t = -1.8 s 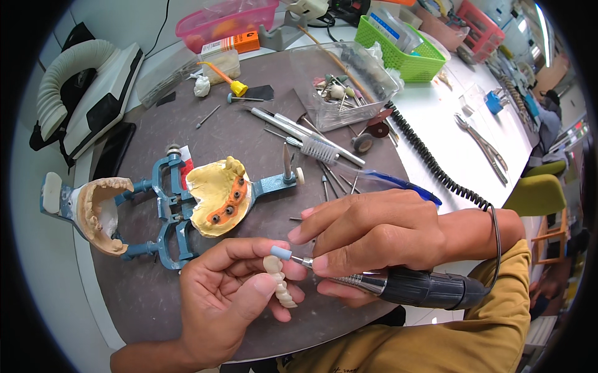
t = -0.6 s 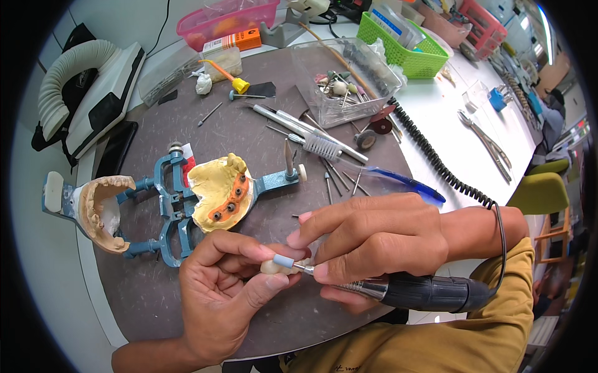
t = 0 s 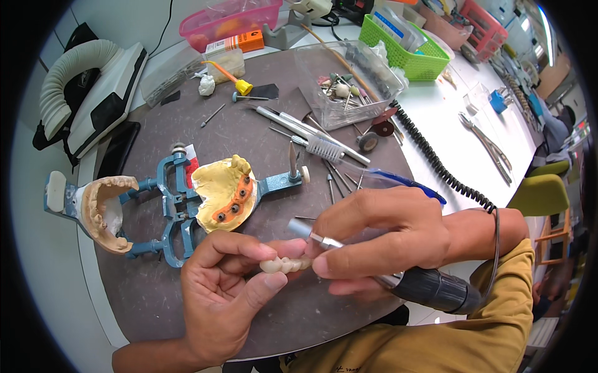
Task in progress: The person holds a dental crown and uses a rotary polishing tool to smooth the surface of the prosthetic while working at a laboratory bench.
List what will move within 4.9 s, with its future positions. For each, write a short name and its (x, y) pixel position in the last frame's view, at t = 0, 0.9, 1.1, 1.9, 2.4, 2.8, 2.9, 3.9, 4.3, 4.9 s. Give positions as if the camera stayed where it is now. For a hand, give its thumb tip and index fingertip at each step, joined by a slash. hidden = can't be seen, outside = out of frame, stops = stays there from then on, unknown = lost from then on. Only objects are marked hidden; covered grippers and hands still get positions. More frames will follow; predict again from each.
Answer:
ivory dental bridge: (286, 265) (279, 247) (274, 267) (270, 266) (265, 266) (260, 264) stops
black and silver rotary polishing handpiece: (398, 279) (414, 257) (414, 270) (400, 295) (394, 293) (392, 293) (392, 293) (388, 298) (391, 290) (391, 293)
left hand: (278, 278)/(254, 246) (275, 273)/(277, 226) (290, 282)/(271, 230) (285, 281)/(255, 254) (283, 279)/(249, 242) (281, 280)/(248, 247) (280, 279)/(248, 250) (280, 280)/(247, 254) stops
right hand: (325, 273)/(326, 257) (343, 283)/(326, 234) (346, 272)/(326, 250) (330, 294)/(348, 278) (324, 290)/(344, 278) (323, 291)/(342, 277) (322, 293)/(339, 276) (322, 293)/(333, 280) (325, 287)/(332, 270) (329, 288)/(332, 271)

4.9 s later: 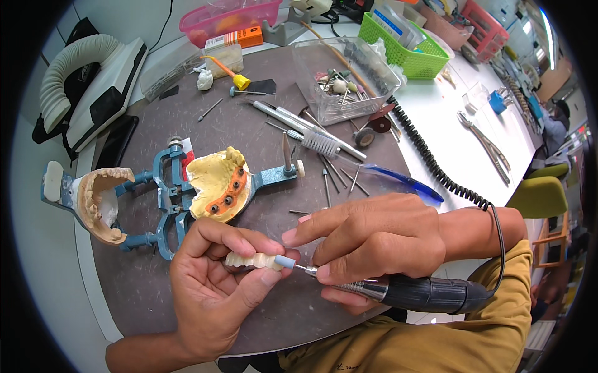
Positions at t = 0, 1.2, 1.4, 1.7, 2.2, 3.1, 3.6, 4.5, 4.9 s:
ivory dental bridge: (254, 260) (255, 265) (254, 267) (263, 270) (274, 262) (286, 260) stops
black and silver rotary polishing handpiece: (387, 290) (384, 297) (382, 296) (393, 265) (381, 260) (394, 282) (392, 283) stops
left hand: (273, 273)/(241, 249) (273, 276)/(240, 254) (273, 279)/(241, 254) (281, 281)/(253, 260) (289, 281)/(264, 249) (283, 283)/(281, 226) (284, 275)/(274, 228) stops
right hand: (324, 284)/(327, 266) (322, 285)/(326, 272) (320, 281)/(324, 272) (319, 276)/(322, 257) (316, 259)/(313, 250) (325, 269)/(345, 257) (322, 275)/(339, 263) (323, 280)/(334, 265) (324, 282)/(331, 264)

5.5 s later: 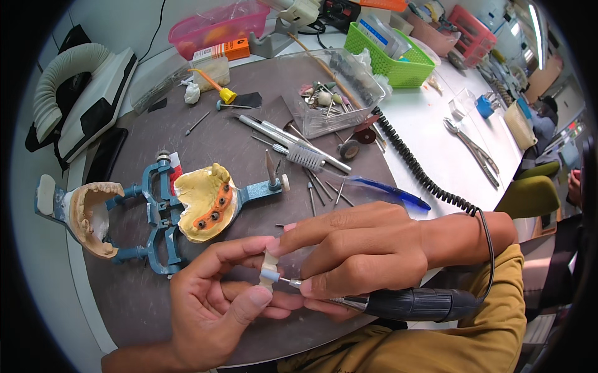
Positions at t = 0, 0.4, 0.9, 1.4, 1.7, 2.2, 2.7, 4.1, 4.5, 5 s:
ivory dental bridge: (269, 270) (272, 260) (255, 230) (257, 238) (256, 244) (257, 243) (254, 250) stops
black and silver rotary polishing handpiece: (372, 302) (371, 262) (346, 239) (355, 231) (357, 233) (380, 252) (361, 287) (359, 286) (357, 288) (357, 290)
left hand: (262, 285)/(251, 238) (259, 271)/(241, 234) (238, 241)/(246, 225) (242, 254)/(242, 228) (243, 259)/(237, 235) (241, 265)/(232, 247) (237, 268)/(212, 254) (244, 267)/(220, 258) stops
right hand: (321, 293)/(322, 275) (300, 277)/(302, 247) (279, 228)/(274, 210) (279, 245)/(275, 218) (279, 245)/(273, 220) (301, 248)/(284, 222) (292, 269)/(302, 253) (291, 273)/(291, 256) (289, 274)/(288, 258) (289, 277)/(288, 261)

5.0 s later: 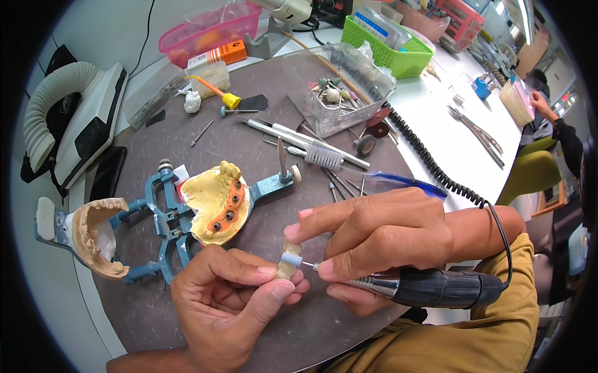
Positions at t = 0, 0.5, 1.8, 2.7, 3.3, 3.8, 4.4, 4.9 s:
ivory dental bridge: (290, 259) (289, 253) (288, 253) (289, 257) (285, 248) stops

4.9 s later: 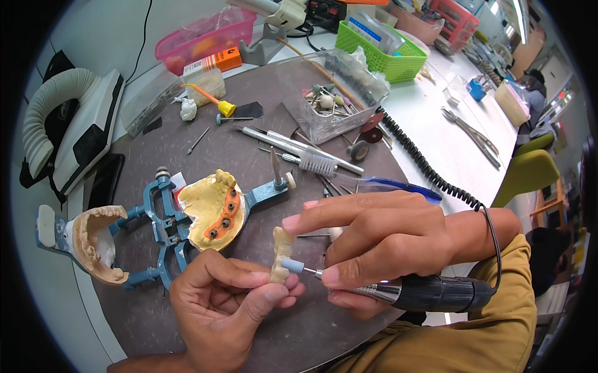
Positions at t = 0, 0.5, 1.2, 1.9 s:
black and silver rotary polishing handpiece: (395, 291) (386, 294) stops
right hand: (322, 286)/(324, 276) (316, 290)/(317, 277) (319, 288)/(314, 278) (318, 295)/(315, 284)

